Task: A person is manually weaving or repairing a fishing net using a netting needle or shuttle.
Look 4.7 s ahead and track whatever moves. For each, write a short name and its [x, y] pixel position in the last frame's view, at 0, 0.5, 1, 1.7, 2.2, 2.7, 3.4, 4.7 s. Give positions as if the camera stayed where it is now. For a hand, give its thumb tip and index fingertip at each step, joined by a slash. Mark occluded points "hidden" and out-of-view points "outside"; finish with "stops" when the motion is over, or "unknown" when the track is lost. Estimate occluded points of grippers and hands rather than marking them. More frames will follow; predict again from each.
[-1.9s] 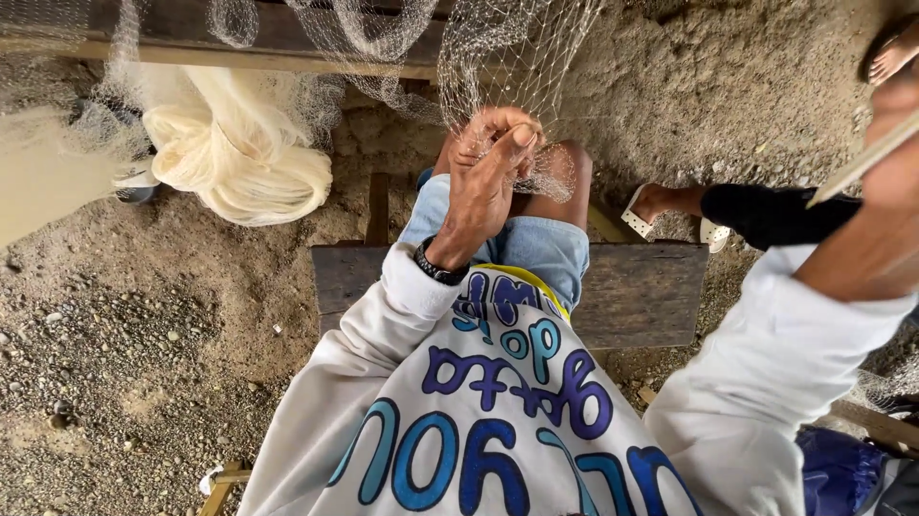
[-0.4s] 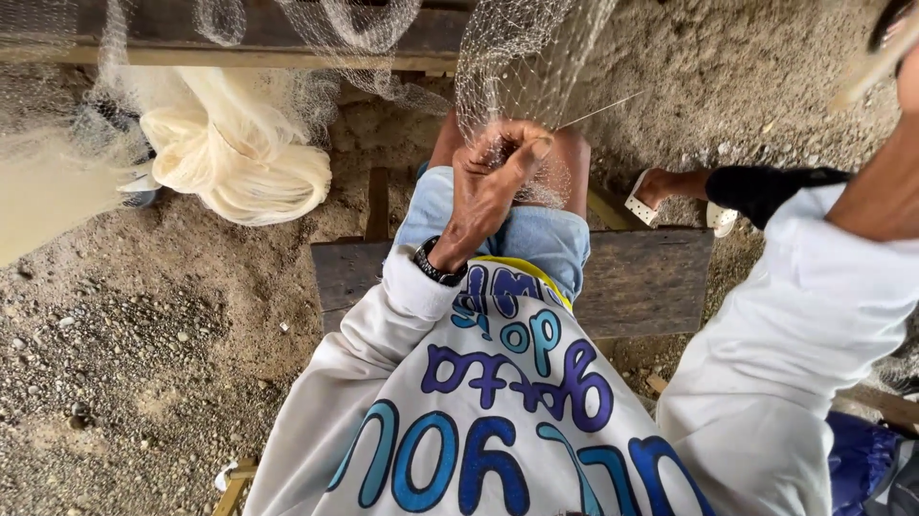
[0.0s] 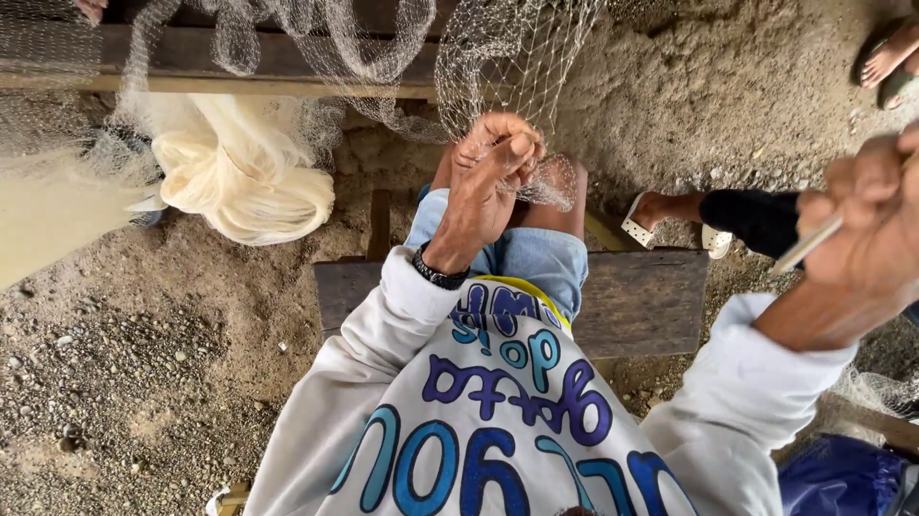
wooden netting needle: [833, 226] [471, 332] [616, 193] [562, 160] [679, 365] [862, 268] [643, 229] [650, 39]
white mesh fishing net: [505, 69] [542, 91] [522, 88] [537, 79] [533, 81] [537, 87] [464, 45] [513, 61]
left hand: [520, 145]/[527, 135] [565, 177]/[560, 159] [531, 148]/[540, 164] [545, 152]/[549, 162] [556, 159]/[559, 144] [558, 166]/[563, 160] [479, 133]/[498, 126] [516, 149]/[533, 145]
right hand: outside/[918, 148] [470, 340]/[456, 320] [597, 167]/[595, 165] [564, 193]/[572, 190] [682, 435]/[748, 431] outside [645, 213]/[636, 202] [633, 76]/[603, 93]

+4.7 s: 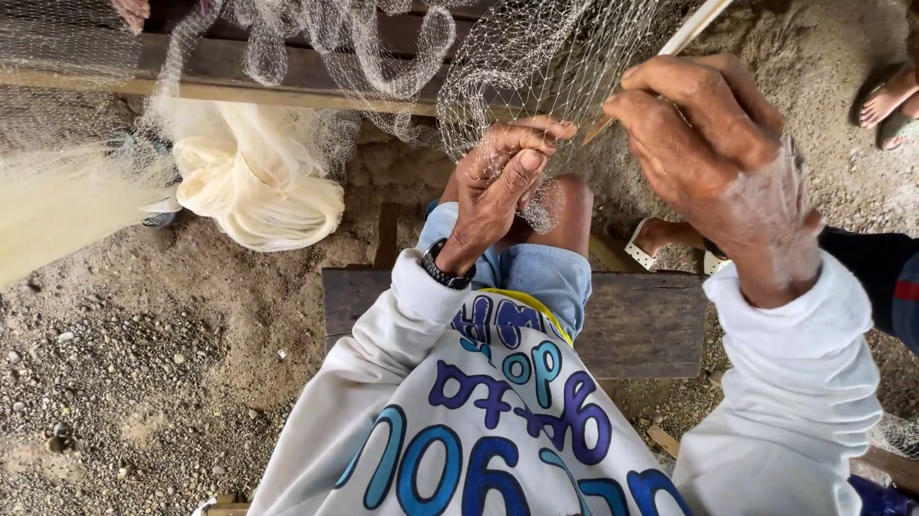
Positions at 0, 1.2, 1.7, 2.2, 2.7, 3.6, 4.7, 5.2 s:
wooden netting needle: [663, 57] hidden [779, 214] [704, 91] [691, 71] [570, 236] [614, 325] [637, 293]
white mesh fishing net: [534, 75] [514, 78] [526, 82] [521, 81] [520, 81] [502, 77] [548, 109] [538, 114]
left hand: [533, 155]/[549, 153] [524, 153]/[537, 144] [522, 161]/[532, 167] [521, 158]/[532, 163] [525, 160]/[537, 165] [503, 150]/[520, 149] [541, 177]/[561, 177] [535, 195]/[545, 173]

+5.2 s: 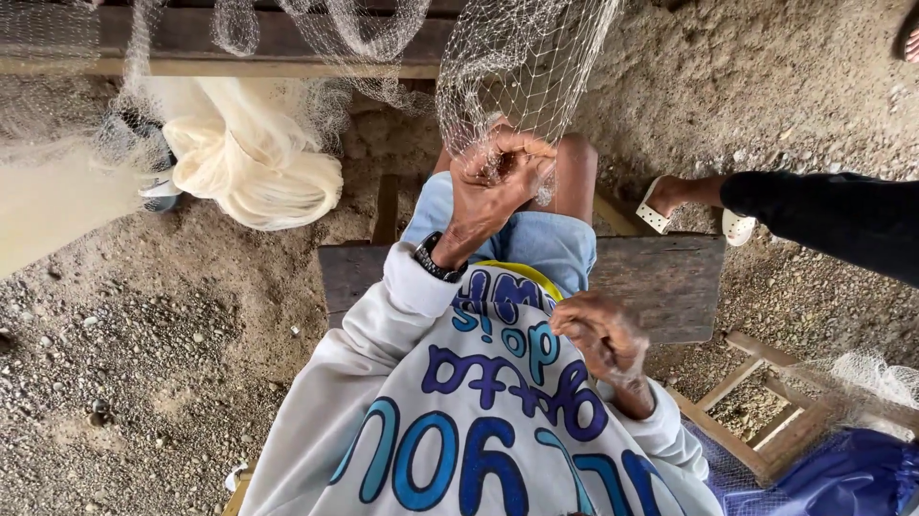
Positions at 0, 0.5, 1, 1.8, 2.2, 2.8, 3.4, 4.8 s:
wooden netting needle: [633, 268] [665, 221] [714, 149] hidden hidden [684, 99] [594, 213] [545, 284]
white mesh fishing net: [517, 75] [521, 71] [519, 61] [521, 56] [534, 58] [526, 60] [536, 58] [542, 79]
left hand: [519, 166]/[529, 141] [488, 141]/[546, 164] [570, 147]/[558, 140] [558, 148]/[555, 138] [573, 147]/[565, 140] [553, 141]/[558, 149] [570, 143]/[565, 132] [559, 152]/[559, 135]
right hand: [561, 327]/[556, 311] [435, 389]/[405, 376] [674, 110]/[671, 102] [592, 136]/[590, 129] [585, 133]/[575, 128] [606, 139]/[607, 139] [575, 289]/[559, 274] [546, 257]/[534, 255]

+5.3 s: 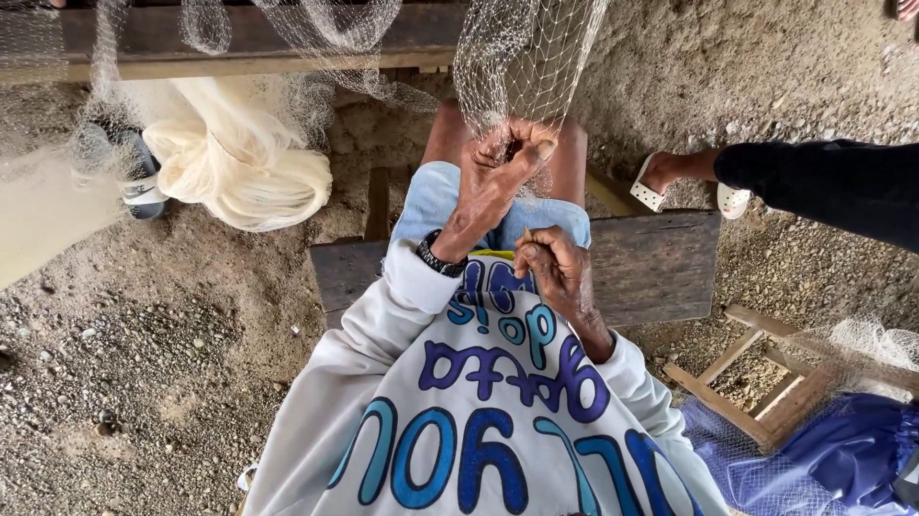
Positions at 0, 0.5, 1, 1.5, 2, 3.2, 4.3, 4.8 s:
wooden netting needle: [528, 247] [633, 264] hidden hidden hidden hidden [610, 100] [556, 84]
white mesh fishing net: [520, 63] [511, 59] [522, 66] [525, 68] [526, 67] [501, 67] [508, 39] [519, 42]
left hand: [539, 139]/[537, 120] [540, 139]/[534, 117] [482, 132]/[513, 114] [473, 151]/[514, 138] [468, 136]/[490, 120] [519, 145]/[531, 132] [537, 144]/[534, 121] [468, 139]/[470, 140]
right hand: [526, 245]/[518, 245] [644, 247]/[625, 241] [579, 250]/[573, 225] [545, 249]/[537, 224] [549, 247]/[540, 224] [614, 335]/[576, 267] [579, 108]/[575, 102] [546, 156]/[547, 163]

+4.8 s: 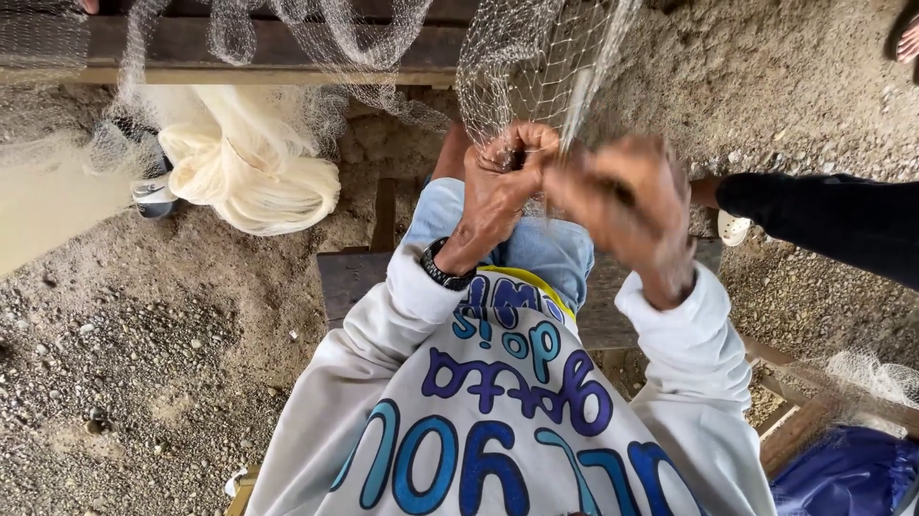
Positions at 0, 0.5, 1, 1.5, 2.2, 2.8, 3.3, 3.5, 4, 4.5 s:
wooden netting needle: [574, 115] [589, 237] [599, 201] [835, 217] [538, 208] hidden hidden hidden hidden hidden
white mesh fishing net: [534, 69] [539, 79] [534, 80] [519, 67] [512, 68] [502, 76] [498, 82] [503, 86] [532, 95] [533, 84]
left hand: [480, 157]/[482, 159] [556, 165]/[546, 168] [573, 165]/[571, 161] [523, 138]/[526, 121] [535, 134]/[540, 143] [527, 138]/[532, 134] [521, 132]/[525, 133] [517, 132]/[524, 132] [513, 162]/[537, 141] [537, 130]/[545, 143]
right hand: [560, 181]/[563, 188] [663, 235]/[639, 200] [621, 196]/[593, 185] [856, 269]/[909, 254] [563, 184]/[560, 167] [568, 189]/[559, 180] [566, 202]/[552, 191] [554, 200]/[546, 194] [559, 199]/[551, 192] [564, 207]/[549, 203]

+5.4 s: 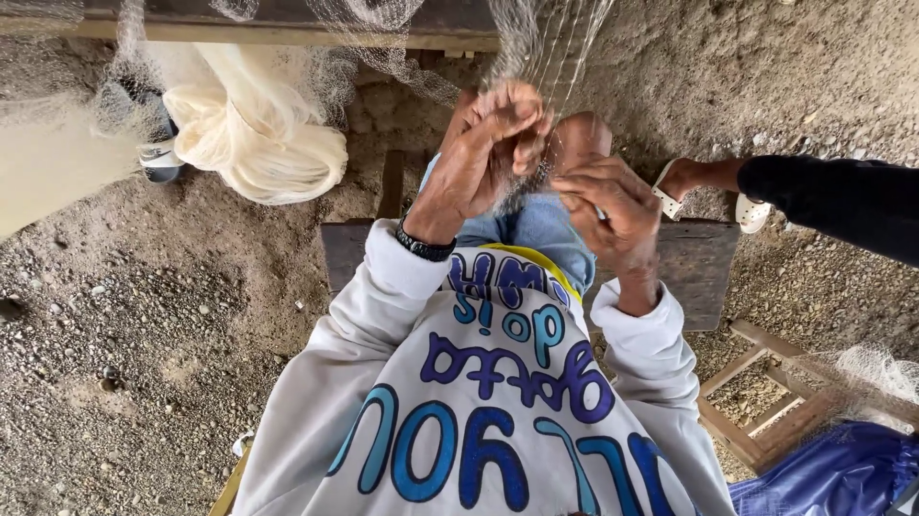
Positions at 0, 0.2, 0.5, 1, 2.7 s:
wooden netting needle: hidden [620, 183] [743, 178] [630, 203] [873, 34]
white mesh fishing net: [540, 49] [512, 45] [512, 42] [519, 41] [524, 48]
left hand: [530, 107]/[536, 113] [516, 117]/[534, 111] [516, 107]/[529, 116] [527, 115]/[550, 110] [546, 148]/[548, 124]
right hand: [564, 193]/[558, 182] [647, 186]/[633, 188] [782, 173]/[780, 154] [611, 177]/[614, 178] outside/[912, 100]

